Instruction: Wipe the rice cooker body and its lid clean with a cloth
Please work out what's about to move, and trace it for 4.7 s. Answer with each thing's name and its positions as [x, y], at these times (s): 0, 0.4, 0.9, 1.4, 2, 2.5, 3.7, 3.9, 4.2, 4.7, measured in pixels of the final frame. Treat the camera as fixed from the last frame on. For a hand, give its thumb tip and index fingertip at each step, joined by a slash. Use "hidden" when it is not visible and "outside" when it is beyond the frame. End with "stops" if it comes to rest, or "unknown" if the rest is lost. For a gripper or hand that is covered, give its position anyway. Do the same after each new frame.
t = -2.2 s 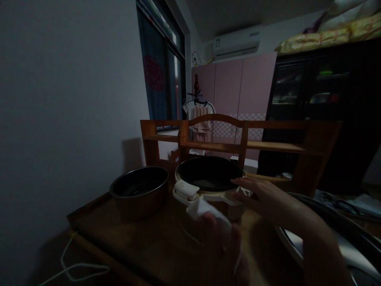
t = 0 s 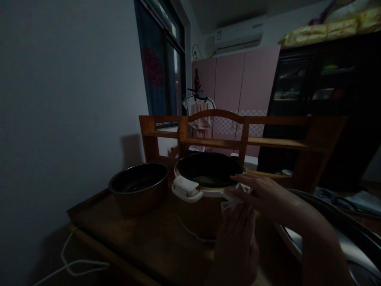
white wiping cloth: [235, 205] [235, 206] [237, 206] [235, 211] [240, 219] [232, 221] [227, 227] [245, 235] [218, 236] [160, 241]
left hand: [246, 240]/[255, 212] [247, 242]/[255, 212] [249, 242]/[256, 213] [249, 241]/[258, 213] [246, 250]/[251, 224] [239, 250]/[246, 223] [233, 255]/[242, 233] [251, 261]/[247, 225] unknown

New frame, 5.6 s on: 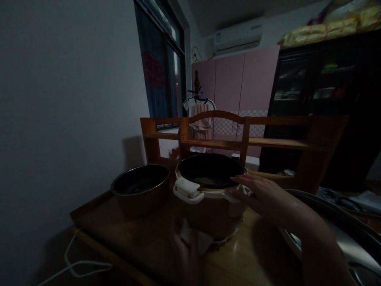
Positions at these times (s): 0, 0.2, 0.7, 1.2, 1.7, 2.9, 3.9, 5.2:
white wiping cloth: [195, 238] [191, 238] [196, 235] [203, 230] [207, 211] [233, 231] [228, 223] [228, 224]
left hand: [190, 229]/[175, 219] [187, 226]/[180, 223] [192, 226]/[183, 223] [201, 224]/[195, 221] [207, 216]/[206, 207] [224, 243]/[238, 230] [227, 222]/[230, 214] [225, 220]/[228, 216]

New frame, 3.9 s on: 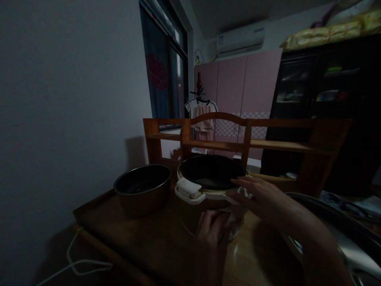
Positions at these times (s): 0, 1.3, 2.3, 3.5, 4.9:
white wiping cloth: [230, 224] [230, 226] [229, 223] [229, 225] [222, 222]
left hand: [229, 223]/[231, 215] [227, 222]/[230, 218] [227, 221]/[231, 219] [225, 225]/[232, 222] [225, 234]/[229, 229]

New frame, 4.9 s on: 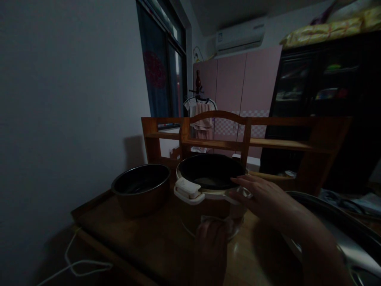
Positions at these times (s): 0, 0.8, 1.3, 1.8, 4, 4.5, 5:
white wiping cloth: [221, 222] hidden hidden outside [330, 245] [317, 238] [335, 245]

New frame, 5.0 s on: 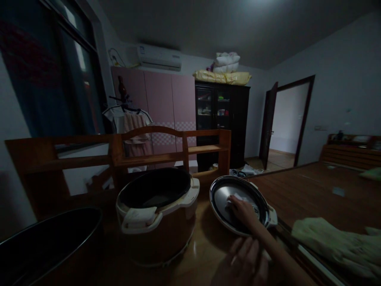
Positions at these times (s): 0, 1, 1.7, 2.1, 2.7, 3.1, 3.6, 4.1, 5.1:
white wiping cloth: [239, 199] [228, 188] [222, 194] [227, 192] [221, 195] [232, 190] [231, 186] [230, 186] [228, 189]
left hand: [265, 285]/[269, 261] [245, 251]/[242, 241] [247, 255]/[242, 242] [248, 256]/[243, 243] [248, 257]/[243, 243] [248, 256]/[243, 241] [246, 257]/[243, 241] stops
right hand: [234, 204]/[228, 199] [229, 192]/[224, 185] [223, 195]/[223, 196] [228, 192]/[229, 193] [222, 194]/[224, 197] [234, 191]/[234, 190] [231, 193]/[227, 185] [232, 193]/[228, 185] [226, 198]/[220, 188]

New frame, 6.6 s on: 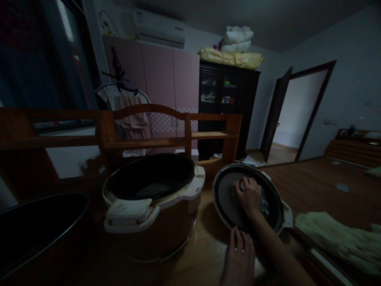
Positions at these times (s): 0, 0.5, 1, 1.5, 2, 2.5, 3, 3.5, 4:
white wiping cloth: [241, 185] [238, 178] [229, 183] [227, 188] [229, 182] [229, 189] [231, 184] [238, 182] [239, 185]
right hand: [239, 183]/[240, 184] [234, 186]/[232, 177] [230, 192]/[223, 184] [229, 193]/[222, 194] [228, 191]/[220, 186] [227, 192]/[226, 199] [229, 187]/[226, 189] [235, 183]/[233, 186] [235, 183]/[234, 186]

